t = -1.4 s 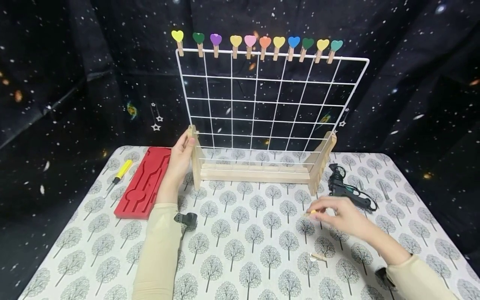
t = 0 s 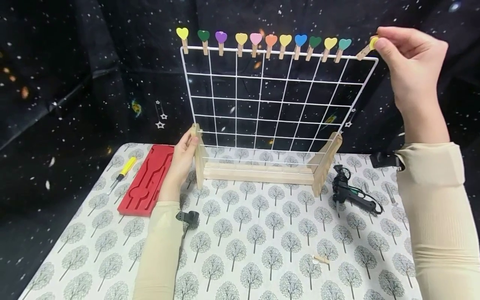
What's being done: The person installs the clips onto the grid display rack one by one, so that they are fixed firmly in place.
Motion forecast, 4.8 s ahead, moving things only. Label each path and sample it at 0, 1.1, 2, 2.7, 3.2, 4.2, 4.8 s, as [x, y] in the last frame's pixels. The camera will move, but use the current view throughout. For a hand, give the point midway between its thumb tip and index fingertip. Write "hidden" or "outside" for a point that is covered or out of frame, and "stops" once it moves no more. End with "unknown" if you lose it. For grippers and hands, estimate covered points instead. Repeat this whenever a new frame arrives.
yellow heart wooden clip: [368, 47] [356, 52] stops
white heart wooden clip: [321, 260] [321, 260] [321, 260] [321, 260] [323, 259] [319, 240] [322, 224]
right hand: [371, 43] [356, 43] [390, 54] [323, 206] [313, 256] [309, 240] [315, 217]

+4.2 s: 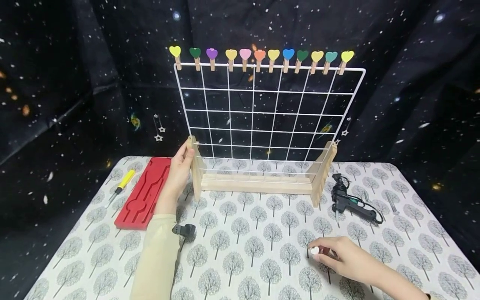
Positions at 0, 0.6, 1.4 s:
white heart wooden clip: [315, 251] [318, 234] [375, 64]
right hand: [306, 251] [311, 227] [375, 68]

